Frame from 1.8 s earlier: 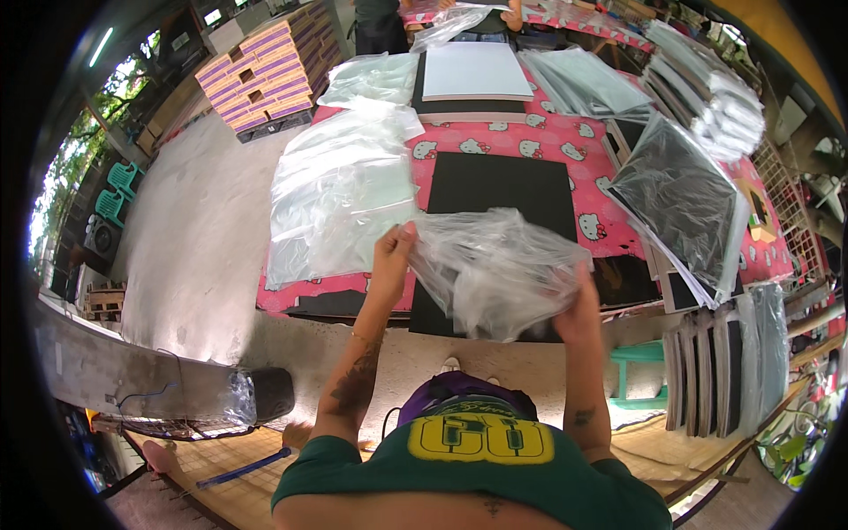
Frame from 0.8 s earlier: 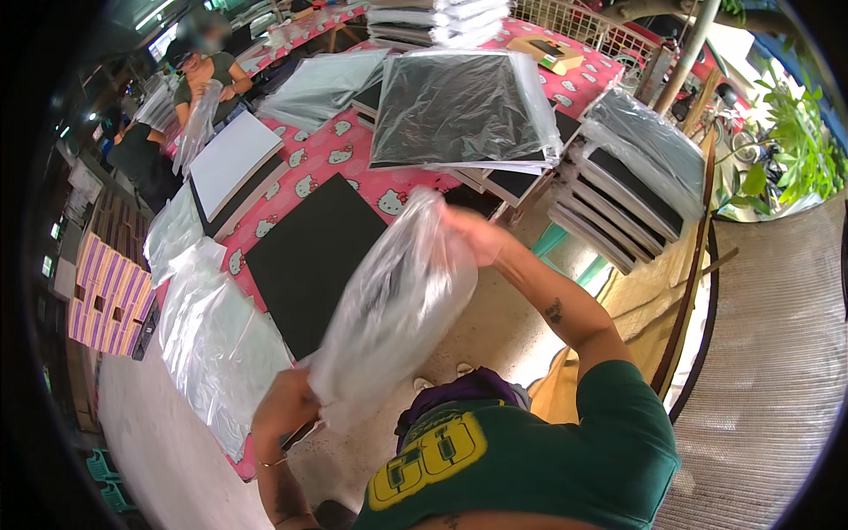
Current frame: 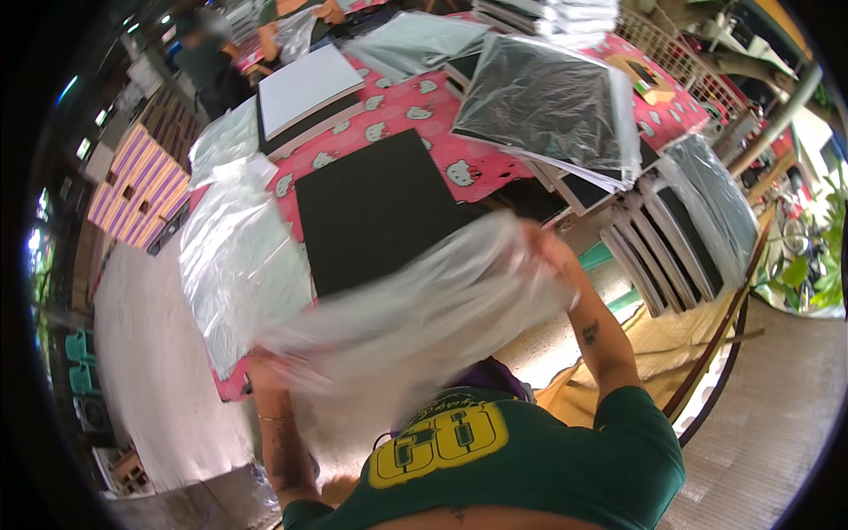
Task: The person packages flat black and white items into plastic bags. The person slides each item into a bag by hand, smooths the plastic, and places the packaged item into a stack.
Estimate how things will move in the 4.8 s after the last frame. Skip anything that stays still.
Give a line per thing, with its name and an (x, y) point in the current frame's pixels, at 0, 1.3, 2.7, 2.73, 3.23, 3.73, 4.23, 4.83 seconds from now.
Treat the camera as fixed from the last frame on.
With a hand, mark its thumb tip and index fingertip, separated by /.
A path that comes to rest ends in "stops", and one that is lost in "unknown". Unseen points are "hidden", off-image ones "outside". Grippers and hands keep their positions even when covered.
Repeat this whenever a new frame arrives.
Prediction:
clear plastic bag: (411, 322) (416, 334) (363, 153) (373, 149) (542, 101) (532, 103) (543, 108) (543, 108)
black and white board: (380, 225) (388, 260) (364, 161) (373, 159) (542, 102) (534, 105) (544, 109) (544, 109)
clear plastic bag: hidden hidden hidden hidden hidden (244, 285) (331, 274) (353, 298)
left hand: (298, 365)/(325, 367) (309, 363)/(300, 342) (321, 302)/(317, 292) (323, 292)/(318, 281) (383, 193)/(387, 208) (242, 328)/(232, 320) (296, 246)/(292, 237) (296, 242)/(290, 240)
right hand: (520, 243)/(501, 240) (519, 293)/(505, 262) (493, 241)/(489, 234) (499, 238)/(496, 232) (609, 155)/(608, 159) (549, 164)/(555, 140) (355, 265)/(347, 259) (386, 234)/(387, 239)

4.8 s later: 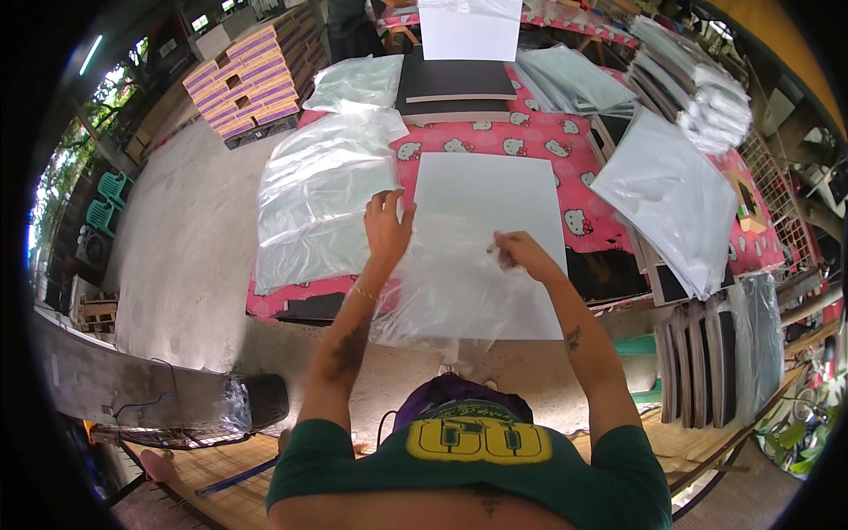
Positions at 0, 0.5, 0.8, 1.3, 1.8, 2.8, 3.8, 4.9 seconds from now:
clear plastic bag: (441, 285) (453, 284) (486, 257) (566, 276) (532, 228) (507, 310) (481, 353) (501, 88)
black and white board: (484, 238) (484, 238) (484, 238) (484, 238) (484, 238) (484, 238) (498, 247) (493, 137)
left hand: (417, 209)/(410, 203) (457, 250)/(452, 256) (397, 266)/(382, 248) (460, 247)/(466, 241) (410, 291)/(393, 249) (385, 294)/(414, 304) (370, 319)/(383, 306) (341, 130)/(345, 120)
right hand: (497, 243)/(493, 247) (526, 257)/(516, 260) (571, 246)/(562, 229) (621, 253)/(621, 217) (604, 291)/(619, 281) (609, 296)/(596, 287) (577, 350)/(564, 341) (642, 169)/(634, 152)

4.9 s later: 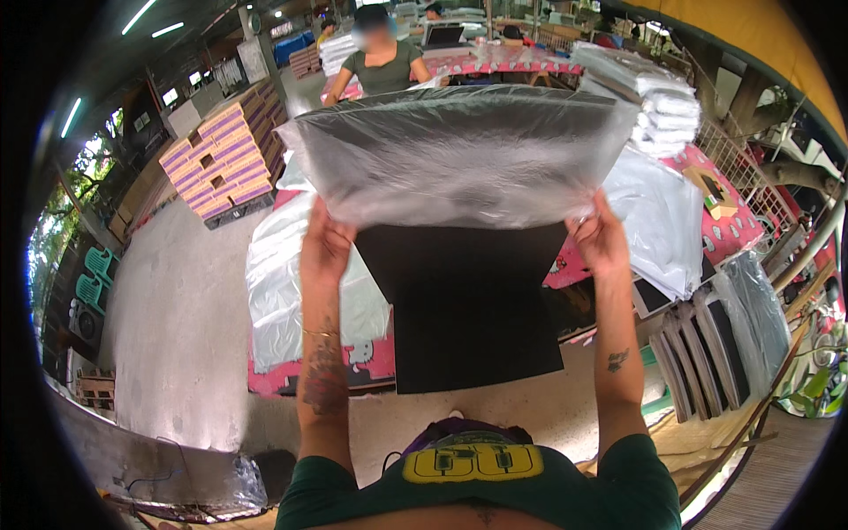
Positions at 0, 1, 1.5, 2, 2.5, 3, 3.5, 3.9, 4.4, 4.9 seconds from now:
clear plastic bag: (457, 156) (643, 197) (636, 198) stops
black and white board: (460, 199) (638, 205) stops
clear plastic bag: hidden hidden hidden (317, 310) (369, 319) (493, 319) (497, 342) (493, 291) (501, 319) (475, 367)
left hand: (322, 212)/(325, 202) (560, 208)/(560, 210) (500, 238)/(494, 220) (321, 314)/(319, 314) (347, 304)/(348, 308) (374, 327)/(362, 315) (496, 318)/(509, 274) (403, 282)/(402, 266) (318, 285)/(333, 279) (378, 318)/(394, 319)
right hand: (599, 199)/(590, 185) (689, 261)/(695, 263) (597, 250)/(616, 217) (492, 281)/(497, 271) (456, 283)/(451, 290) (595, 282)/(590, 276) (536, 340)/(527, 340) (593, 291)/(596, 286) (612, 310)/(590, 316) (585, 359)/(571, 362)

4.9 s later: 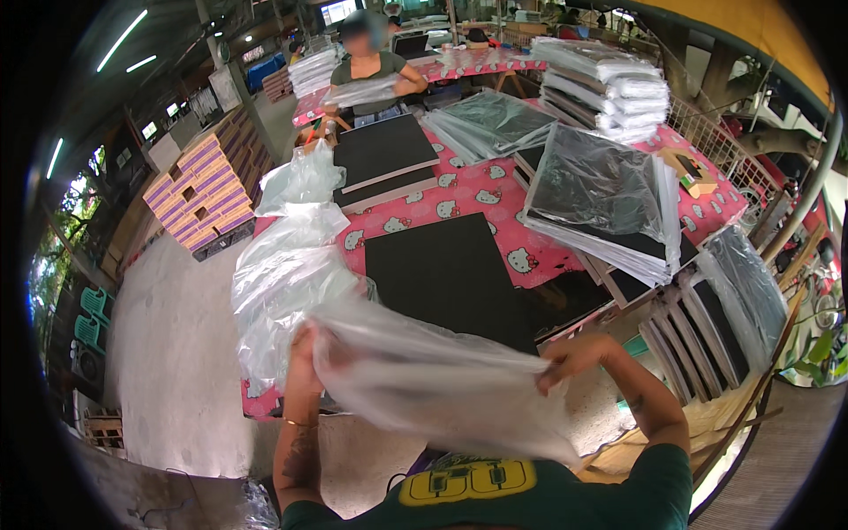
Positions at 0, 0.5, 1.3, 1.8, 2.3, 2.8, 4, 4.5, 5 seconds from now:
clear plastic bag: (437, 378) (467, 396) (453, 390) (423, 175) (469, 172) (610, 181) (606, 195) stops
black and white board: (444, 291) (444, 291) (440, 335) (428, 205) (471, 179) (609, 186) (605, 198) stops
clear plastic bag: hidden hidden hidden hidden hidden hidden (323, 326) (447, 298) (471, 317)
left hand: (336, 339)/(353, 338) (349, 408)/(355, 405) (311, 382)/(317, 359) (312, 255)/(317, 251) (385, 269)/(385, 275) (527, 191)/(529, 195) (315, 328)/(301, 320) (428, 302)/(430, 300) (426, 307)/(422, 319)
right hand: (552, 358)/(541, 362) (564, 373)/(552, 369) (592, 348)/(577, 318) (539, 223)/(534, 212) (555, 265)/(558, 261) (666, 233)/(678, 225) (386, 302)/(386, 305) (477, 305)/(489, 281) (515, 335)/(520, 324)

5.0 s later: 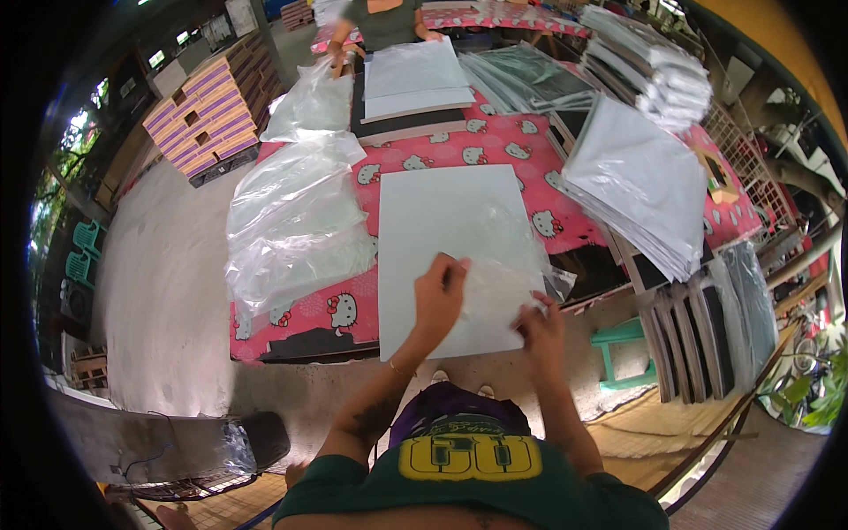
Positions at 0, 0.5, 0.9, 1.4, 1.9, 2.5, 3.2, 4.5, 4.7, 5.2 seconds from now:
clear plastic bag: (504, 278) (516, 292) (509, 329) (523, 288) (516, 200) (536, 328) (540, 355) (439, 365) (438, 371) (464, 369)
left hand: (459, 260)/(452, 272) (435, 295)/(438, 306) (481, 312)/(490, 254) (417, 245)/(423, 232) (391, 250)/(373, 213) (345, 285)/(364, 295) (413, 359)/(428, 345) (303, 308)/(320, 296) (304, 313)/(317, 304) (380, 369)/(371, 350)
right hand: (544, 305)/(548, 293) (588, 281)/(574, 277) (535, 318)/(534, 288) (611, 284)/(605, 266) (637, 268)/(636, 248) (663, 292)/(637, 292) (641, 304)/(604, 300) (553, 370)/(535, 365) (541, 392)/(519, 375) (552, 358)/(553, 338)

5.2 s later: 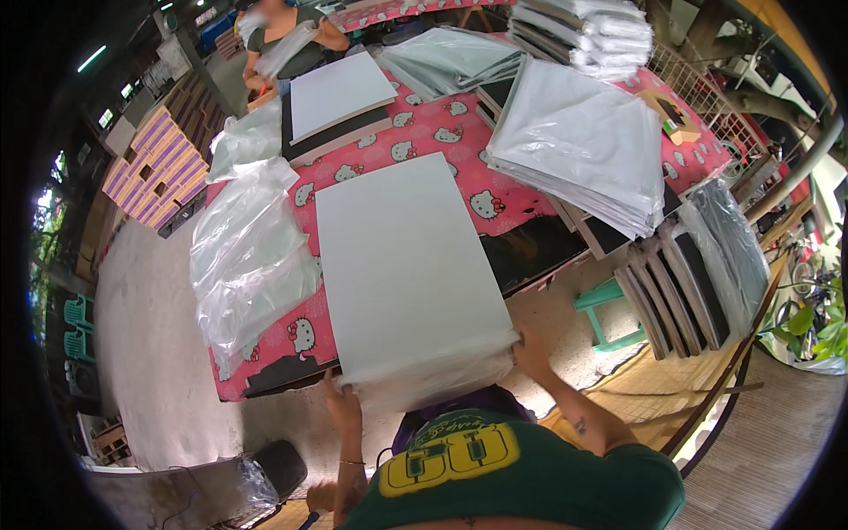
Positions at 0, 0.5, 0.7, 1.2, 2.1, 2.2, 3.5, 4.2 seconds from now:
clear plastic bag: (427, 371) (398, 390) (320, 233) (366, 129) (405, 129) (439, 83) (557, 131) (551, 134)
black and white board: (408, 265) (334, 330) (302, 248) (358, 138) (405, 128) (437, 83) (558, 140) (551, 145)
clear plastic bag: hidden hidden hidden hidden hidden hidden (249, 292) (299, 309)
left hand: (347, 387)/(336, 370) (265, 398)/(260, 373) (185, 302)/(183, 271) (311, 253)/(316, 246) (325, 225)/(331, 228) (339, 203)/(346, 207) (275, 287)/(261, 275) (293, 298)/(286, 296)
right hand: (517, 342)/(514, 321) (570, 326)/(543, 288) (582, 173)/(562, 141) (505, 208)/(501, 210) (498, 207)/(499, 195) (528, 203)/(528, 192) (509, 196)/(517, 175) (347, 278)/(339, 279)

